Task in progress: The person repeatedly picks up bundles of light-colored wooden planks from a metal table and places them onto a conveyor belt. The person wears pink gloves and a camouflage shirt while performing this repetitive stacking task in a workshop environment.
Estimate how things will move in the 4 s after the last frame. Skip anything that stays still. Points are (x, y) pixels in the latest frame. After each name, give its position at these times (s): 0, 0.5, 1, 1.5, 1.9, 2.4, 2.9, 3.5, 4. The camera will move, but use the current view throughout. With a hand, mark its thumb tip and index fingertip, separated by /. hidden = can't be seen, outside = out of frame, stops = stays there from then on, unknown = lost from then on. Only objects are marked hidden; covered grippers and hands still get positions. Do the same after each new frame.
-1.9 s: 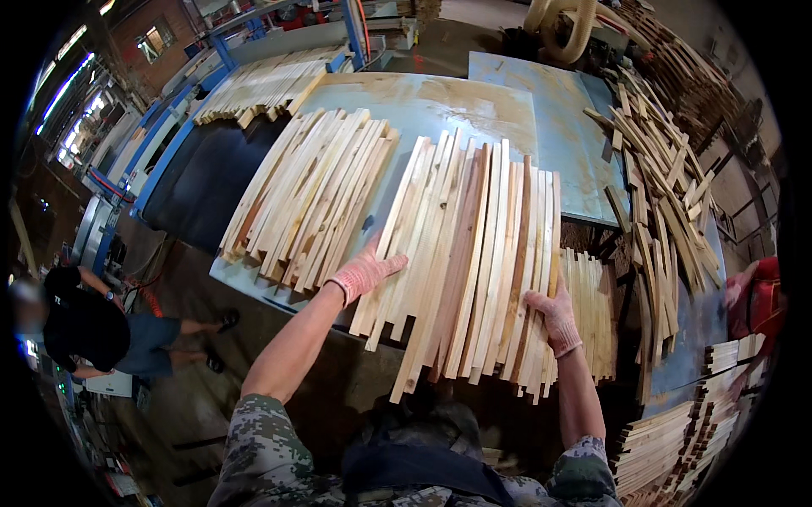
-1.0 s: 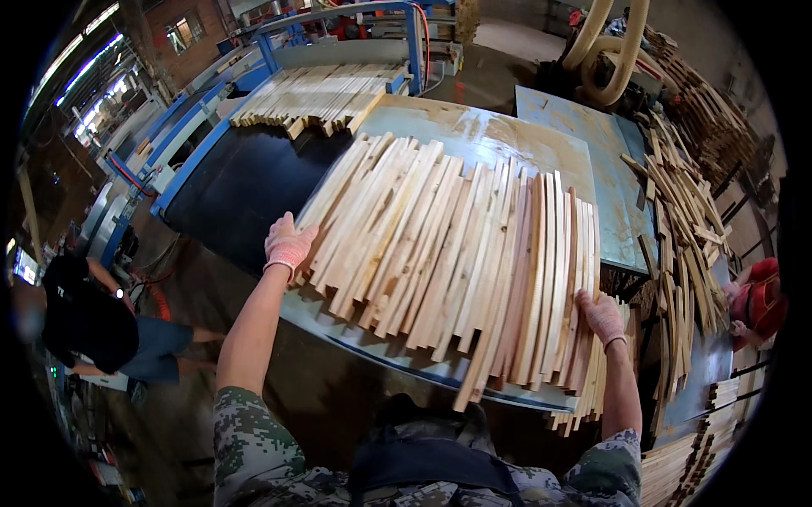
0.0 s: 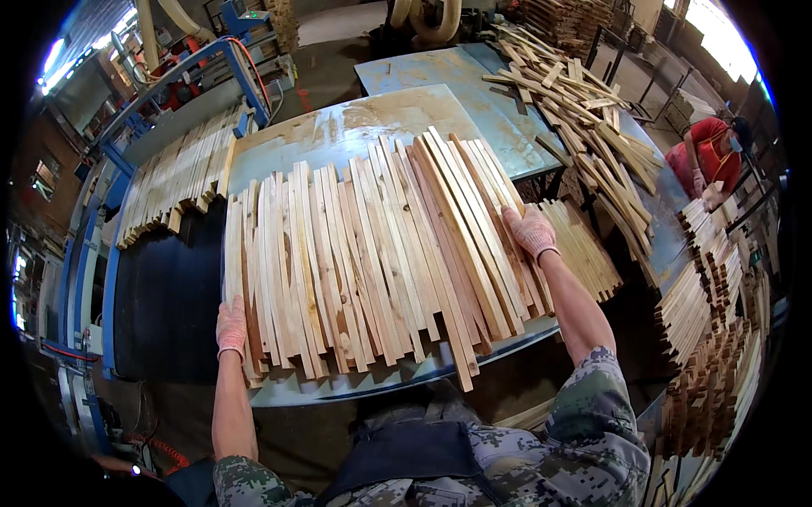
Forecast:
bundle of pale and reddish wooden strips: (438, 243) (420, 252) (454, 242) (457, 247) (450, 238) (445, 238) (451, 231) (459, 231) (460, 230)
small handful of wooden strips: (469, 228) (463, 217) (545, 209) hidden hidden hidden hidden hidden hidden
right hand: (506, 208)/(527, 213) (452, 238)/(471, 196) (540, 212)/(555, 171) (535, 218)/(533, 192) (545, 207)/(551, 188) (537, 201)/(531, 206) (529, 204)/(524, 204) stops

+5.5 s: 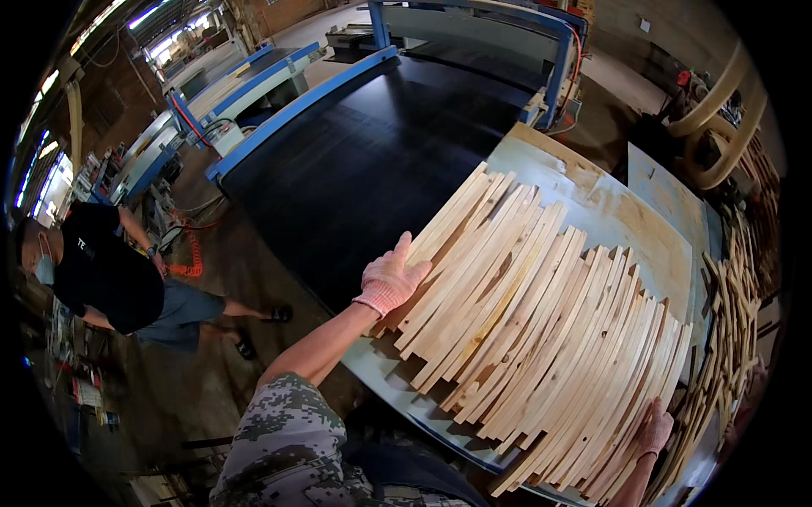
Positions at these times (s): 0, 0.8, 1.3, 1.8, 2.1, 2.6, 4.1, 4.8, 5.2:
bundle of pale and reddish wooden strips: (596, 374) (595, 374) (592, 376) (603, 385) (615, 395) (628, 400) (628, 400) hidden hidden
bundle of pale wooden strips: (476, 285) (460, 272) (481, 282) (505, 304) (500, 300) (500, 300) (500, 300) hidden hidden
single pale wooden strip: hidden hidden hidden (661, 423) (670, 413) (677, 411) (661, 496) hidden hidden
left hand: (426, 266)/(402, 235) (433, 263)/(404, 235) (460, 305)/(428, 278) (435, 348)/(406, 325) (402, 341)/(356, 321) (355, 310)/(321, 278) outside outside unknown
right hand: (661, 398)/(654, 419) (643, 403)/(644, 419) (646, 415)/(647, 422) (622, 478)/(632, 461) (625, 474)/(637, 457) (642, 465)/(668, 441) outside unknown

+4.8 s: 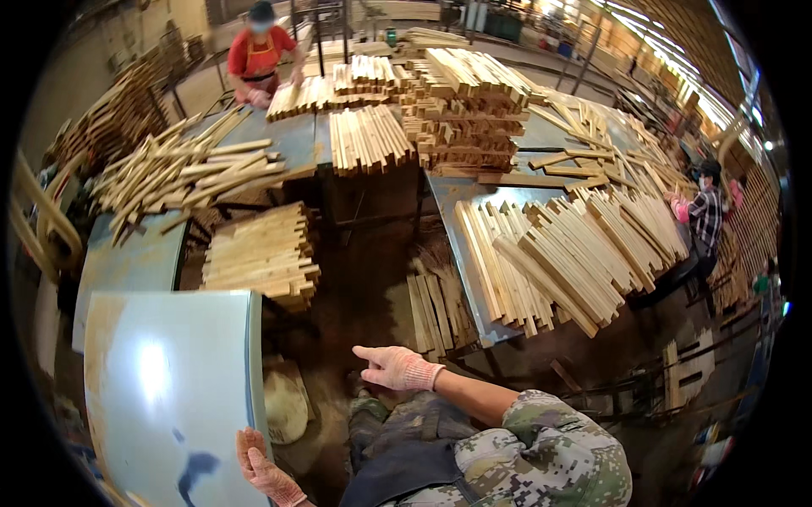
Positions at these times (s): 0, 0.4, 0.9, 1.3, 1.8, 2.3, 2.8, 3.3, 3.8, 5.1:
bundle of brown-streaked wooden strips: (476, 70) (476, 70) (476, 70) (476, 70) (460, 85) (466, 90) (441, 77) (438, 72) (413, 55) (290, 461)
left hand: (247, 449)/(238, 431) (253, 260)/(256, 249) (365, 173)/(366, 173) (378, 115)/(375, 114) (419, 82)/(409, 74) (429, 75)/(417, 75) (414, 67)/(404, 75) (416, 65)/(409, 68) (387, 55)/(373, 50) outside
right hand: (365, 374)/(358, 346) (398, 295)/(406, 281) (436, 241)/(443, 240) (496, 112)/(503, 108) (508, 74)/(525, 74) (503, 76)/(511, 89) (486, 79)/(493, 94) (479, 76)/(485, 87) (459, 56)/(466, 64) (255, 329)/(266, 299)

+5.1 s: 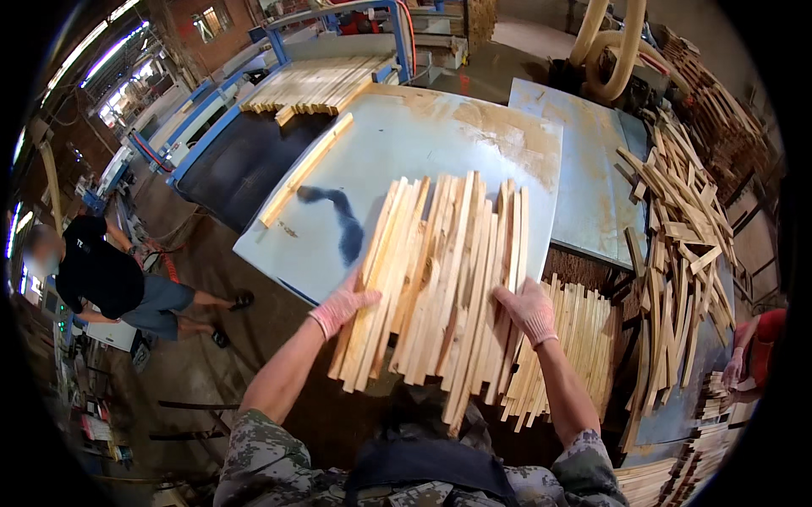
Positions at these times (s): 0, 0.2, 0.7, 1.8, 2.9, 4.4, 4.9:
bundle of brown-streaked wooden strips: (438, 285) (404, 254) (346, 208) (355, 190) stops
bundle of yellowish wooden strips: (708, 399) (708, 399) (708, 399) (708, 399) (708, 399) (684, 488) (680, 487)
left hand: (382, 296)/(375, 261) (362, 244)/(344, 234) (297, 185)/(285, 185) (409, 233)/(423, 218) (577, 475)/(581, 462) unknown
right hand: (498, 290)/(513, 298) (462, 263)/(485, 261) (397, 225)/(421, 216) (421, 429)/(421, 435) outside unknown

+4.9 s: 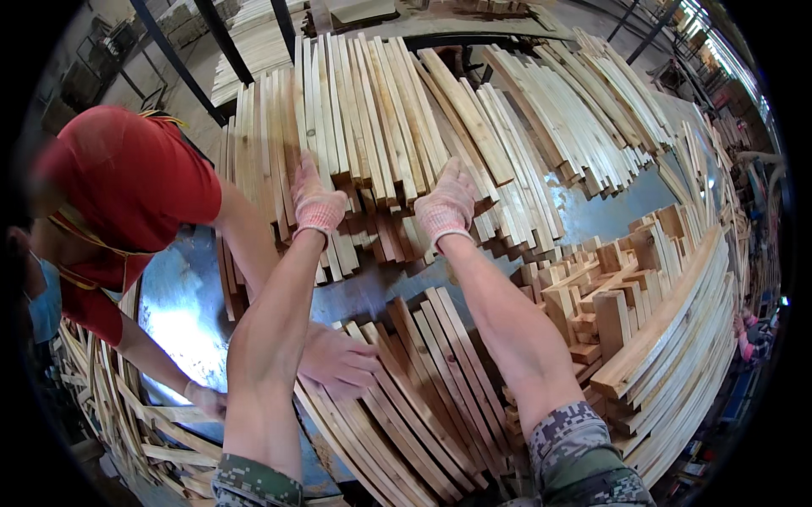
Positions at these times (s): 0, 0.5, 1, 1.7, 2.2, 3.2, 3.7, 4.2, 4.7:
bundle of yellowish wooden strips: (368, 120) (360, 177) (359, 197) (334, 294) (259, 476) hidden hidden hidden hidden
left hand: (333, 194)/(304, 151) (322, 291)/(286, 242) (308, 228)/(289, 212) (294, 351)/(258, 298) outside/(220, 471) unknown
right hand: (429, 202)/(456, 165) (415, 298)/(456, 258) (421, 222)/(444, 235) (388, 351)/(402, 332) (353, 481)/(353, 453) outside unknown

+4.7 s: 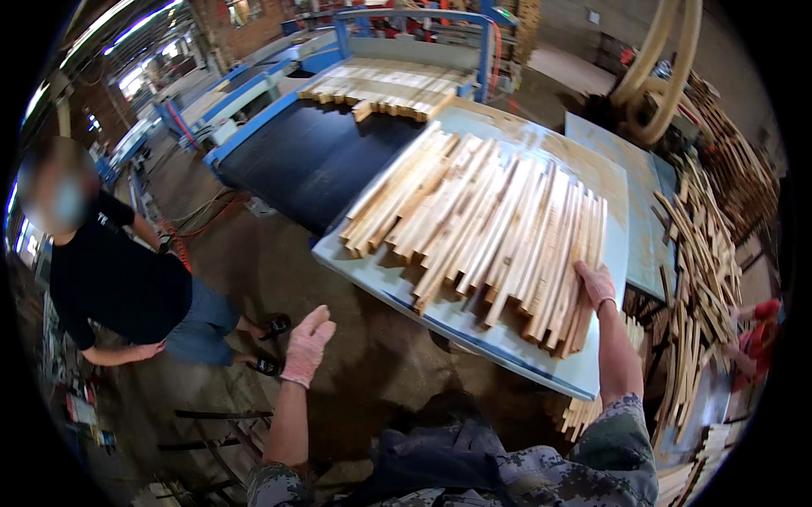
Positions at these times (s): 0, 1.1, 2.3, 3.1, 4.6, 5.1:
bundle of brown-streaked wooden strips: (431, 203) (436, 224) (437, 208) stops
left hand: (332, 324)/(325, 308) (390, 190)/(371, 172) (380, 175)/(385, 169) stops
right hand: (581, 265)/(594, 267) (555, 228)/(573, 214) (587, 255)/(590, 280) stops

